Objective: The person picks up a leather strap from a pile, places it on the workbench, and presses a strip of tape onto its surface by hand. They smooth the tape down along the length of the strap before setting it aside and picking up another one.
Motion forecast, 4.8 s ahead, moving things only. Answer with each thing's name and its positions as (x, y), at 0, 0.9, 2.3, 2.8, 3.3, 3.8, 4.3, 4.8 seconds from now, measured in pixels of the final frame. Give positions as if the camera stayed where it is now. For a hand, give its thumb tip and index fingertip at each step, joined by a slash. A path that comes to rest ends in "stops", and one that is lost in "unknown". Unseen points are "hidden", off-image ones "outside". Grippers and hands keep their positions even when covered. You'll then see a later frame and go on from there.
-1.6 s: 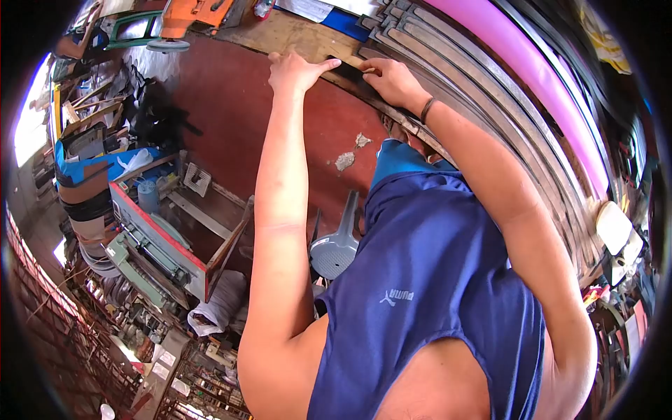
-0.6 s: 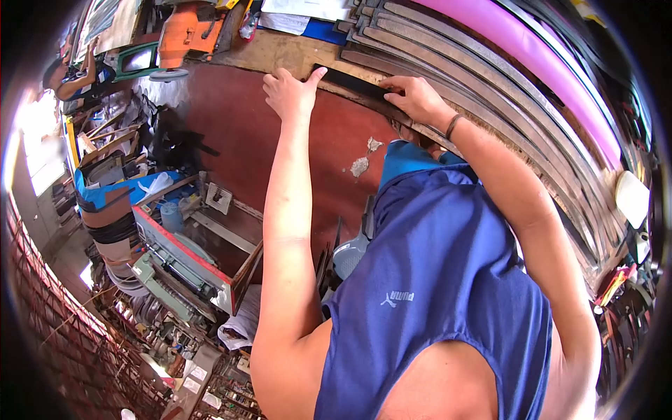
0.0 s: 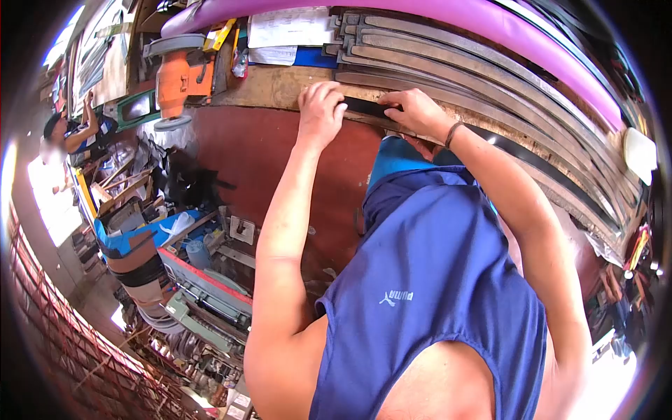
long black strip: (376, 109) (398, 115) (427, 124) (429, 126) (431, 124) (471, 142) stops
left hand: (342, 104)/(339, 99) (370, 116)/(368, 112) (401, 126)/(399, 120) (415, 130)/(415, 124) (421, 131)/(423, 125) (423, 131)/(424, 127) (440, 138)/(441, 131) (444, 138)/(446, 132)
right hand: (388, 112)/(381, 102) (408, 118)/(400, 98) (439, 127)/(430, 116) (438, 127)/(430, 116) (439, 126)/(435, 114) (484, 150)/(476, 132) stops

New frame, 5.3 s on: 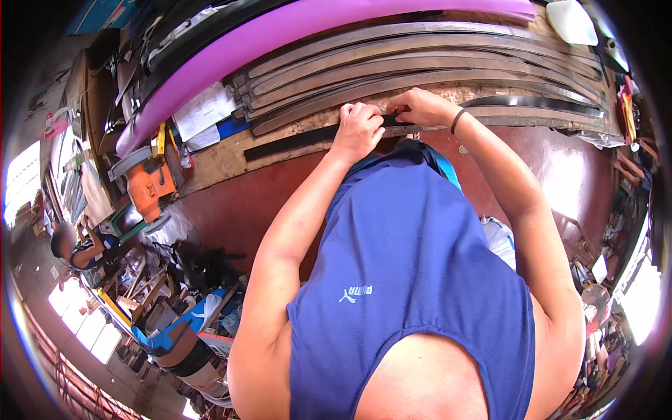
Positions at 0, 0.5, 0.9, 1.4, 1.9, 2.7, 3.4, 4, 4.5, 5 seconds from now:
long black strip: (391, 121) (429, 116) (433, 115) (431, 116) (432, 115) (461, 113) (445, 114) (444, 114) (447, 113) (451, 112)
left hand: (382, 130)/(380, 124) (385, 129)/(385, 123) (394, 128)/(391, 124) (403, 126)/(401, 123) (414, 125)/(412, 121) (425, 122)/(424, 119) (430, 122)/(427, 118) (427, 123)/(424, 119) (435, 122)/(432, 117) (455, 133)/(451, 116)
right hand: (400, 121)/(390, 112) (447, 118)/(429, 104) (449, 118)/(430, 106) (448, 118)/(430, 108) (450, 117)/(431, 107) (480, 111)/(467, 103) (459, 118)/(458, 110) (454, 112)/(453, 105) stops

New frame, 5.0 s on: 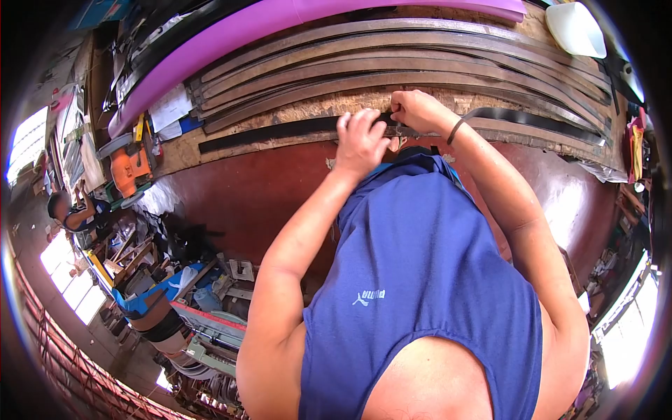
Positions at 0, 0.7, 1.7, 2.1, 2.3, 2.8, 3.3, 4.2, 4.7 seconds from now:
long black strip: (387, 119) (373, 119) (344, 119) (354, 116) (374, 114) (390, 117) (388, 115) (374, 116) (376, 115)
left hand: (388, 142)/(384, 124) (260, 143)/(228, 136) (216, 145)/(191, 144) (344, 127)/(340, 119) (344, 124)/(342, 119) (342, 128)/(338, 121) (359, 125)/(357, 118) stops
right hand: (394, 117)/(398, 111) (394, 116)/(398, 110) (383, 115)/(388, 108) (364, 116)/(364, 105) (385, 121)/(378, 102) (420, 117)/(413, 104) (420, 114)/(418, 107) (386, 120)/(389, 112) (386, 112)/(393, 108)

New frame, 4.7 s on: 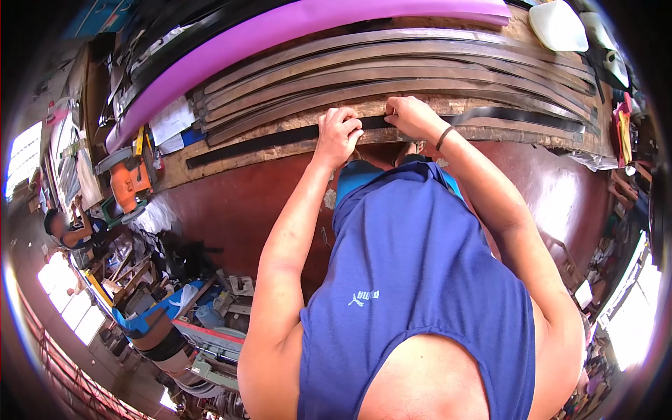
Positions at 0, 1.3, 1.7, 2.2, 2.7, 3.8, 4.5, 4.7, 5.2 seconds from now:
long black strip: (377, 122) (418, 120) (426, 120) (431, 120) (431, 120) (417, 120) stops
left hand: (362, 133)/(358, 128) (384, 129)/(382, 125) (393, 129)/(391, 124) (409, 128)/(408, 125) (419, 128)/(419, 124) (407, 130)/(406, 124) (413, 129)/(412, 123) (414, 129)/(413, 123) (414, 111)/(410, 107)
right hand: (386, 119)/(392, 115) (447, 115)/(438, 109) (446, 117)/(438, 112) (446, 117)/(440, 112) (444, 117)/(438, 113) (425, 120)/(424, 115) (430, 120)/(429, 113) (433, 122)/(431, 116) (437, 128)/(435, 123)

